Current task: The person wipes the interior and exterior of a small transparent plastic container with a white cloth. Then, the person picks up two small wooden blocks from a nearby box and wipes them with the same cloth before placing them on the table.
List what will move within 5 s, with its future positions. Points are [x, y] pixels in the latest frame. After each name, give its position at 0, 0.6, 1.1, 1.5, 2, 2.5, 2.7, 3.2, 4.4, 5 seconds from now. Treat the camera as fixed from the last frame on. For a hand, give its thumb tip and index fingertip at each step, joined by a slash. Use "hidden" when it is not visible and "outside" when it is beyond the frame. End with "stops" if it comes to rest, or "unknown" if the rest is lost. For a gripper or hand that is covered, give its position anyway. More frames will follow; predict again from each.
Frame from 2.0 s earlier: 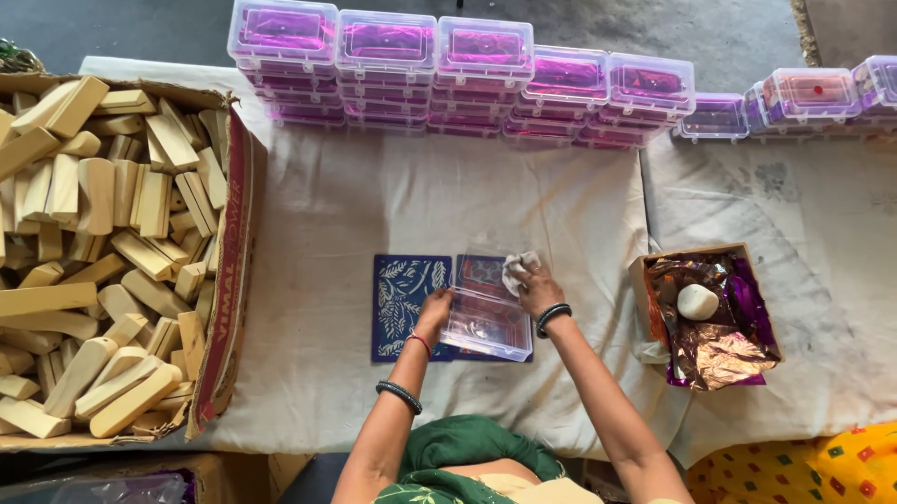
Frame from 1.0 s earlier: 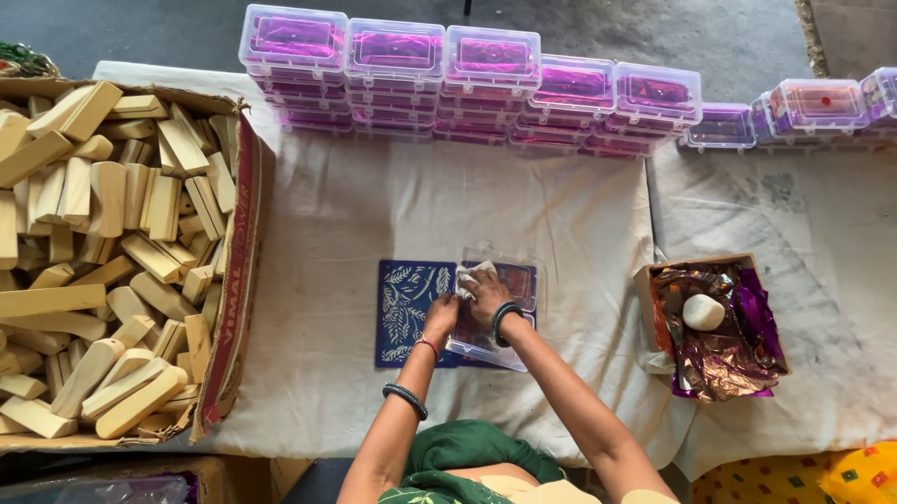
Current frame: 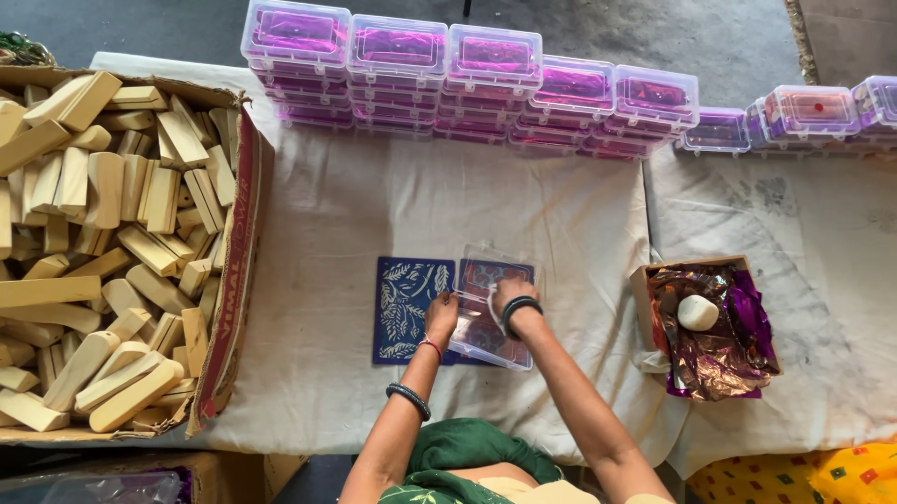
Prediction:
clear hinged plastic container: [493, 308] [495, 306] [493, 297] [491, 301] [493, 301] [495, 285] [510, 289] [510, 288] [447, 274] [464, 278]
white wiping cloth: [500, 290] [503, 298] [521, 266] [522, 277] [497, 300] [502, 296] [507, 304] [485, 324] [498, 323] [549, 308]
left hand: [454, 291]/[454, 296] [455, 291]/[454, 294] [454, 293]/[454, 294] [453, 293]/[453, 296] [457, 303]/[460, 303] [474, 305]/[470, 295] [485, 310]/[479, 298] [480, 303]/[479, 291] [411, 295]/[421, 292] [430, 298]/[437, 295]
right hand: [499, 287]/[506, 287] [500, 297]/[499, 286] [527, 265]/[518, 253] [526, 283]/[523, 274] [490, 317]/[503, 289] [504, 311]/[508, 289] [506, 316]/[516, 300] [482, 337]/[481, 311] [505, 331]/[510, 314] [556, 304]/[559, 293]

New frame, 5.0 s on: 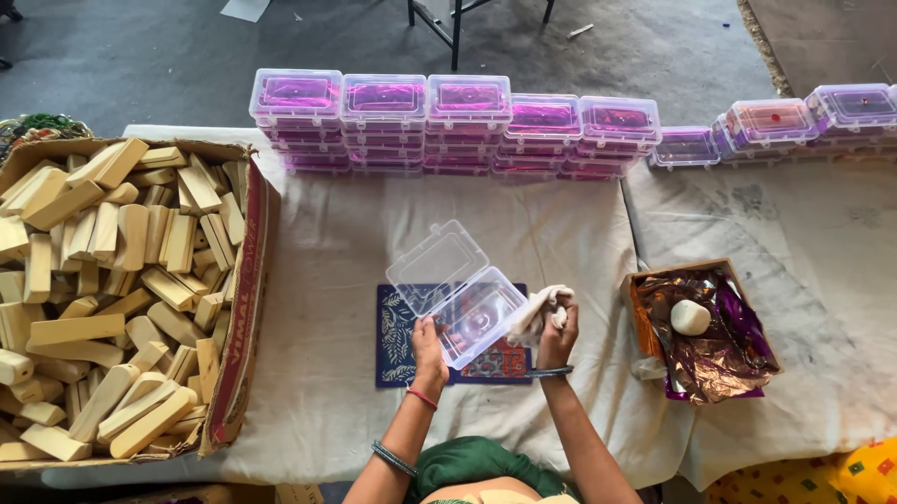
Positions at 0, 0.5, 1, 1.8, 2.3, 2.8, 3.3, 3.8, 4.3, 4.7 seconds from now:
clear hinged plastic container: [458, 294] [495, 309] [489, 341] [469, 309] [456, 309] [472, 311] [459, 310] [446, 294] [471, 305] [471, 306]
white wiping cloth: [540, 314] [527, 320] [489, 341] [505, 336] [508, 337] [515, 316] [515, 327] [482, 348] [570, 332] [504, 272]
left hand: [429, 317]/[436, 314] [462, 318]/[472, 318] [467, 319]/[458, 297] [441, 325]/[447, 325] [432, 319]/[435, 319] [438, 324]/[442, 322] [437, 335]/[444, 328] [438, 329]/[428, 318] [437, 316]/[411, 297] [469, 346]/[447, 321]
right hand: [546, 309]/[548, 298] [551, 304]/[538, 293] [506, 324]/[492, 320] [521, 314]/[523, 305] [523, 328]/[523, 320] [520, 302]/[522, 292] [517, 327]/[526, 314] [485, 363]/[491, 346] [572, 345]/[580, 331] [520, 288]/[514, 269]

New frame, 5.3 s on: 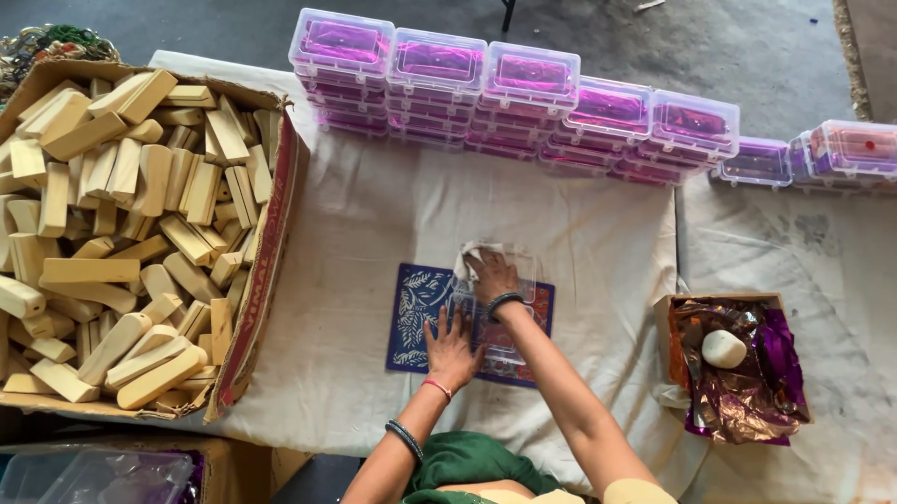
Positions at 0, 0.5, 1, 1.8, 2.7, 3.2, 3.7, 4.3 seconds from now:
clear hinged plastic container: [493, 305] [493, 305] [502, 306] [501, 282] [514, 283] [512, 280] [512, 280] [520, 247]
white wiping cloth: [476, 260] [597, 270] [631, 295] stops
left hand: [484, 348]/[467, 315] [485, 345]/[466, 315] [490, 360]/[467, 317] [458, 359]/[447, 327] unknown
right hand: [480, 281]/[469, 255] [592, 288]/[597, 261] [528, 288]/[529, 280] [536, 277]/[546, 262] [542, 313]/[551, 304] [541, 307]/[552, 298] [534, 307]/[547, 300] [548, 273]/[554, 273]

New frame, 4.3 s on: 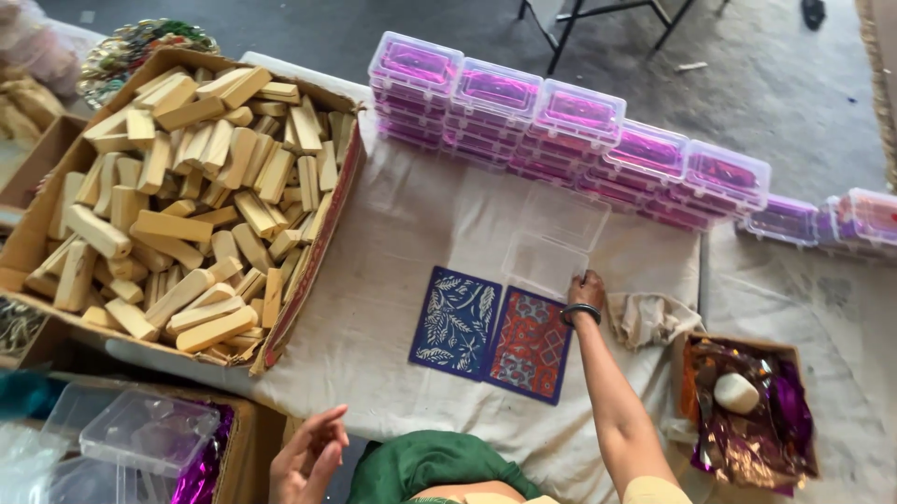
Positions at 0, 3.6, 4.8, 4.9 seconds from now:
clear hinged plastic container: [554, 245] [572, 215] stops
white wiping cloth: [650, 319] [611, 322] [634, 333] [637, 331]
small pale wooden block: [217, 329] [217, 329] [256, 297] [261, 291]
left hand: [339, 447]/[342, 411] [240, 432]/[194, 446] [282, 302]/[268, 282] [284, 298]/[271, 280]
right hand: [577, 274]/[583, 276] [598, 337]/[621, 322] [622, 339]/[646, 328] [623, 339]/[645, 327]

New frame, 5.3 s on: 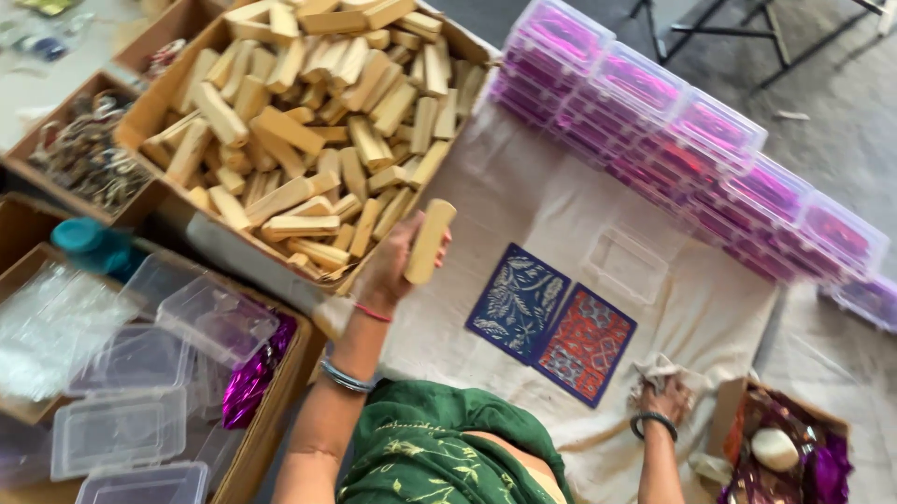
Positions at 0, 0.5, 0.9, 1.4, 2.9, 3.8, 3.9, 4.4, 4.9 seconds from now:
white wiping cloth: [664, 375] [607, 345] [596, 300] [553, 329] [609, 328] [564, 334] [557, 352] [574, 310] [566, 340]
small pale wooden block: [429, 241] [551, 312] [561, 329] [552, 314] [581, 323] [559, 309] [550, 303] [561, 312] [548, 299]
left hand: [416, 211]/[444, 226] [558, 289]/[572, 299] [576, 297]/[592, 303] [553, 292]/[566, 307] [586, 311]/[601, 299] [559, 295]/[579, 285] [551, 285]/[568, 274] [558, 296]/[578, 293] [558, 299]/[564, 283]
right hand: [646, 380]/[668, 368] [609, 350]/[625, 347] [597, 302]/[619, 288] [553, 343]/[567, 323] [608, 330]/[610, 320] [561, 348]/[573, 330] [559, 367]/[566, 347] [578, 327]/[588, 307] [567, 362]/[577, 337]

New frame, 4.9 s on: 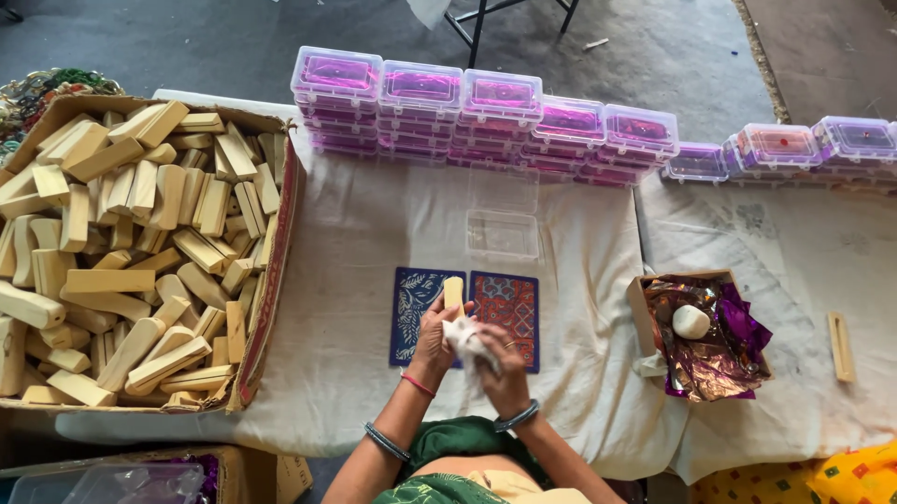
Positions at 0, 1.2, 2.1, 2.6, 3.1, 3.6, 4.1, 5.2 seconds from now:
white wiping cloth: [469, 340] [468, 323] [462, 339] [473, 326] [478, 305] [472, 328] [481, 286] [440, 317]
small pale wooden block: [454, 305] [468, 302] [460, 309] [477, 307] [475, 323] [464, 310] [472, 311] [453, 306]
left hand: [454, 304]/[456, 286] [434, 294]/[462, 276] [427, 296]/[458, 284] [445, 297]/[469, 286] [444, 297]/[474, 283] [450, 299]/[466, 292] [482, 325]/[473, 290] [428, 334]/[427, 314]
right hand: [480, 359]/[476, 334] [475, 338]/[475, 311] [467, 356]/[463, 335] [471, 347]/[469, 328] [483, 329]/[479, 309] [488, 341]/[485, 321] [482, 280]/[485, 267] [452, 318]/[440, 308]

